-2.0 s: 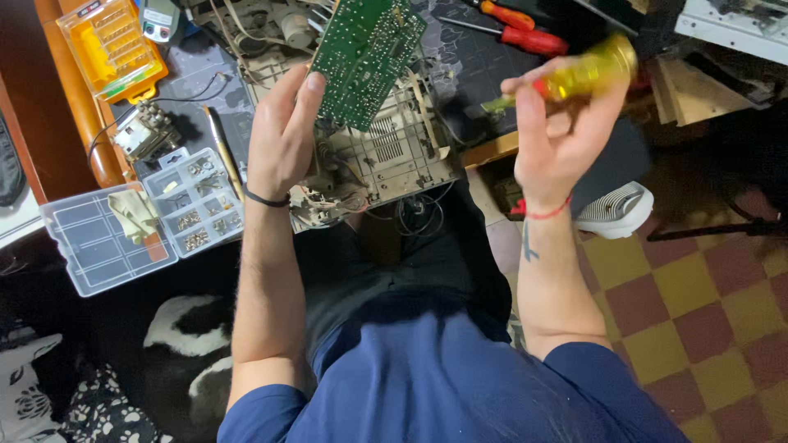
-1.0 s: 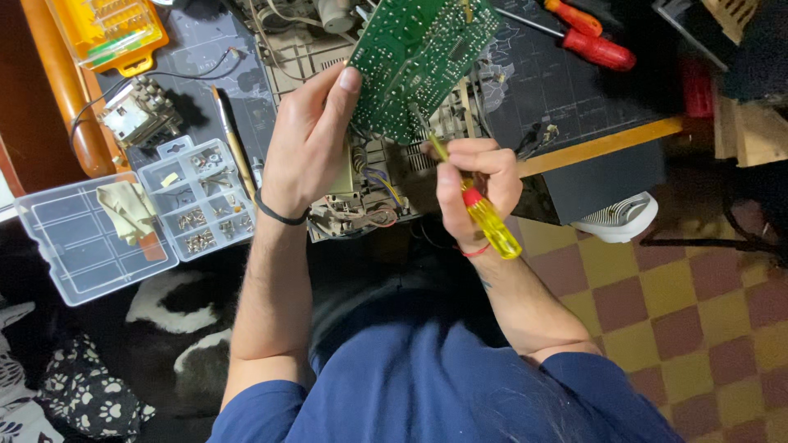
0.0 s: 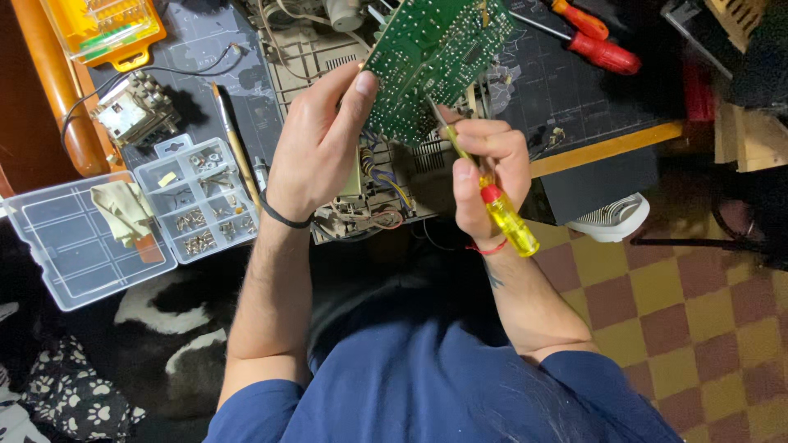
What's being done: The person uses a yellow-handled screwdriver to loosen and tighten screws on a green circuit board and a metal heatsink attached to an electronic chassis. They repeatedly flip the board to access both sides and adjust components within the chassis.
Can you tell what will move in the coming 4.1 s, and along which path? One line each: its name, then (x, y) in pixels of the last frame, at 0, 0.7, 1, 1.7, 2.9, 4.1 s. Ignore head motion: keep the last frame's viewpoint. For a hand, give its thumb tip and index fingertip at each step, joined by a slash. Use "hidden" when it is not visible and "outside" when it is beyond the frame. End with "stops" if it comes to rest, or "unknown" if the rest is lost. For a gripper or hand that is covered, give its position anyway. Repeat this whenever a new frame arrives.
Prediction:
yellow-handled screwdriver: (489, 192) (476, 187) (480, 186) (473, 202) (449, 207) (494, 192)
left hand: (369, 80)/(351, 118) (372, 78)/(357, 120) (378, 82)/(360, 124) (384, 86)/(400, 84) (384, 88)/(369, 125) (383, 84)/(389, 99)
right hand: (462, 163)/(467, 144) (449, 158)/(450, 142) (452, 153)/(453, 142) (448, 169)/(456, 152) (433, 165)/(440, 156) (477, 150)/(464, 141)

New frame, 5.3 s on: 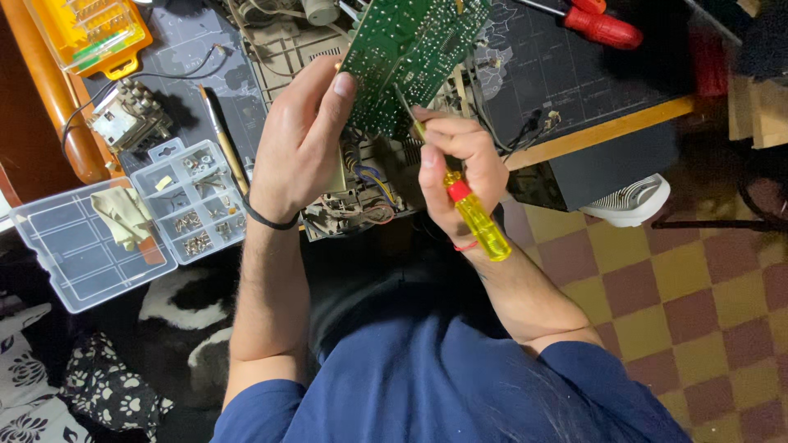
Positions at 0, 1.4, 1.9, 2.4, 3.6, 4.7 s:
yellow-handled screwdriver: (458, 190) (439, 140) (422, 130) (416, 135) (520, 43) (532, 70)
green circuit board with metal heatsink: (411, 59) (410, 58) (411, 56) (410, 57) (403, 61) (427, 76)
left hand: (348, 79)/(363, 93) (350, 79)/(366, 84) (350, 79)/(343, 111) (360, 83)/(366, 99) (339, 38)/(357, 32) (383, 74)/(402, 67)
right hand: (432, 148)/(433, 138) (405, 101)/(416, 92) (404, 95)/(404, 93) (430, 104)/(405, 106) (476, 31)/outside (496, 63)/(492, 40)

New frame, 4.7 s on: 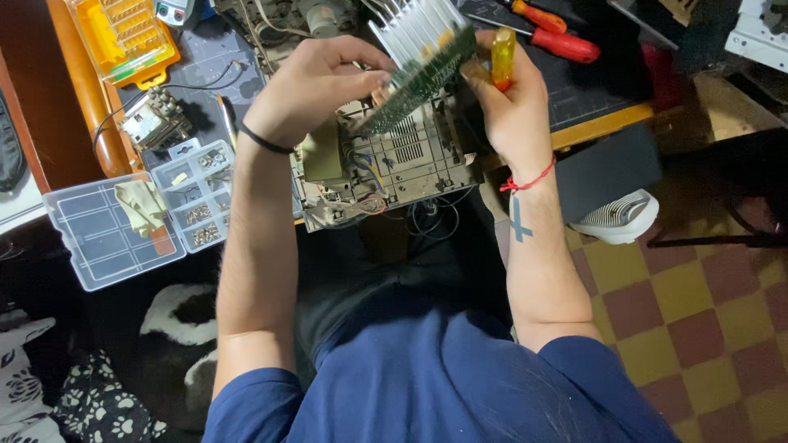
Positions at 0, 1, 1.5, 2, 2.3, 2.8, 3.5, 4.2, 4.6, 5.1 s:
yellow-handled screwdriver: (501, 74) (506, 108) (525, 121) (510, 156) (548, 148) (501, 159) (471, 161) stops
green circuit board with metal heatsink: (412, 80) (420, 133) (422, 134) (426, 141) (423, 142) stops
left hand: (375, 78)/(391, 73) (409, 116)/(419, 114) (404, 112)/(414, 114) (411, 122)/(410, 120) (403, 137)/(426, 118) (406, 137)/(419, 118) (407, 139)/(422, 120) (408, 138)/(426, 128) stops
right hand: (471, 69)/(466, 50) (485, 113)/(468, 102) (490, 111)/(476, 94) (463, 151)/(459, 122) (505, 120)/(473, 106) (457, 137)/(469, 131) (438, 159)/(450, 141) (449, 152)/(454, 141) (451, 150)/(453, 145) (444, 155)/(451, 145)

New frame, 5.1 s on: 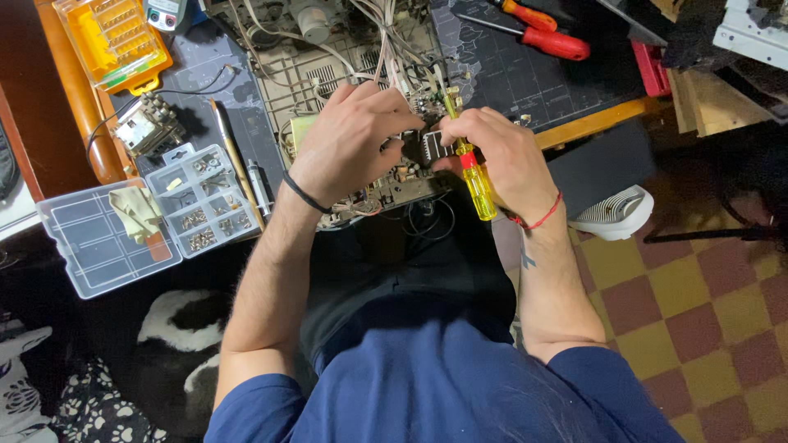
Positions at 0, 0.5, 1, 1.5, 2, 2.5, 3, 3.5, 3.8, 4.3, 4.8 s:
yellow-handled screwdriver: (468, 160) (468, 142) (496, 141) (496, 138) (500, 138) (500, 135) (497, 136) (462, 155) (463, 155) (461, 156) (455, 159)
green circuit board with metal heatsink: (414, 144) (414, 135) (419, 130) (420, 128) (422, 128) (423, 128) (421, 129) (412, 135) stops
left hand: (405, 138)/(419, 128) (398, 131)/(417, 119) (399, 127)/(421, 111) (406, 128)/(419, 106) (402, 124)/(420, 106) (402, 125)/(422, 109) (399, 129)/(416, 112) (401, 132)/(386, 127) (399, 130)/(397, 123) (400, 139)/(402, 125) (417, 124)/(414, 112)
right hand: (437, 154)/(445, 143) (468, 127)/(455, 121) (441, 190)/(488, 118) (454, 143)/(492, 110) (453, 144)/(492, 112) (453, 144)/(494, 111) (454, 142)/(492, 114) (428, 158)/(442, 133) (433, 156)/(447, 138) (442, 144)/(447, 139) (446, 146)/(443, 140)

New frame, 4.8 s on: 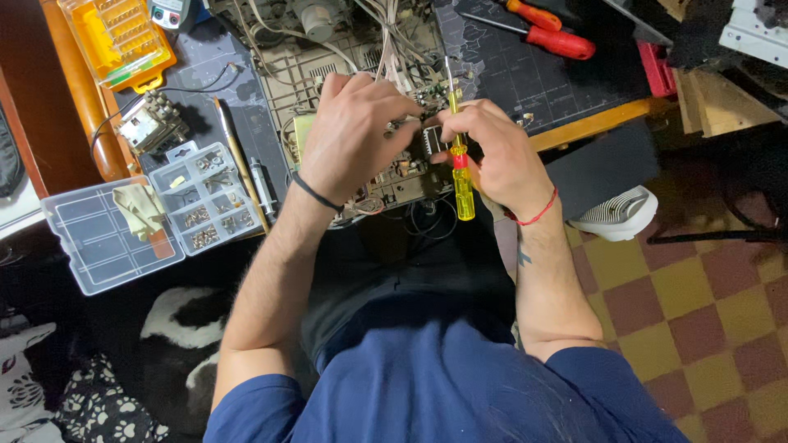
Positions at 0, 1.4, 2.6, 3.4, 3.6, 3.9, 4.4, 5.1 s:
left hand: (421, 123)/(418, 111) (412, 112)/(398, 132) (406, 112)/(392, 124) (407, 113)/(393, 123) (413, 131)/(398, 110) (404, 133)/(393, 119) (404, 133)/(395, 116) (406, 131)/(401, 112)
right hand: (450, 145)/(447, 139) (441, 151)/(446, 139) (457, 147)/(436, 130) (468, 152)/(439, 139) (470, 151)/(441, 140) (467, 153)/(440, 138) (465, 150)/(440, 136) (435, 149)/(442, 126)

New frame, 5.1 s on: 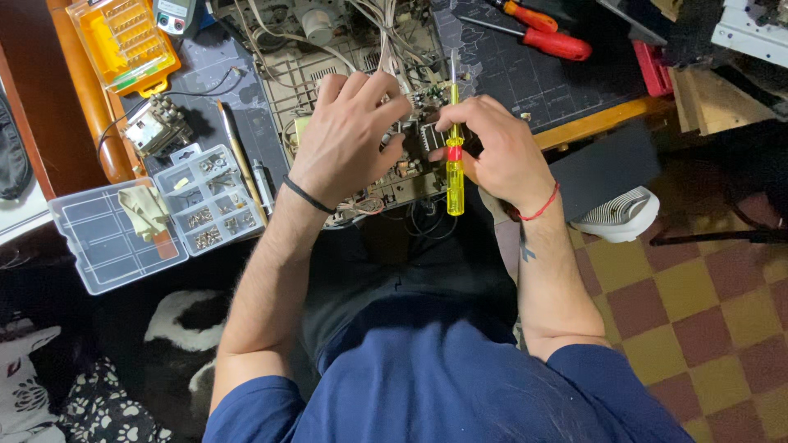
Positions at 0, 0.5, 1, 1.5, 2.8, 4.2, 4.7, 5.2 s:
yellow-handled screwdriver: (453, 153) (455, 155) (454, 154) (451, 112) (520, 120) (420, 172) (414, 176) (443, 183)
green circuit board with metal heatsink: (411, 135) (412, 136) (413, 134) (406, 121) (432, 97) (389, 60) (391, 59) (399, 62)
left hand: (405, 132)/(401, 113) (398, 133)/(398, 133) (403, 146)/(394, 140) (413, 196)/(401, 103) (430, 129)/(411, 78) (325, 51)/(325, 90) (323, 54)/(328, 90) (338, 65)/(358, 63)
right hand: (434, 149)/(440, 126) (444, 146)/(441, 133) (437, 149)/(442, 131) (414, 115)/(439, 92) (457, 126)/(495, 64) (391, 130)/(393, 125) (384, 129)/(386, 126) (407, 140)/(407, 133)

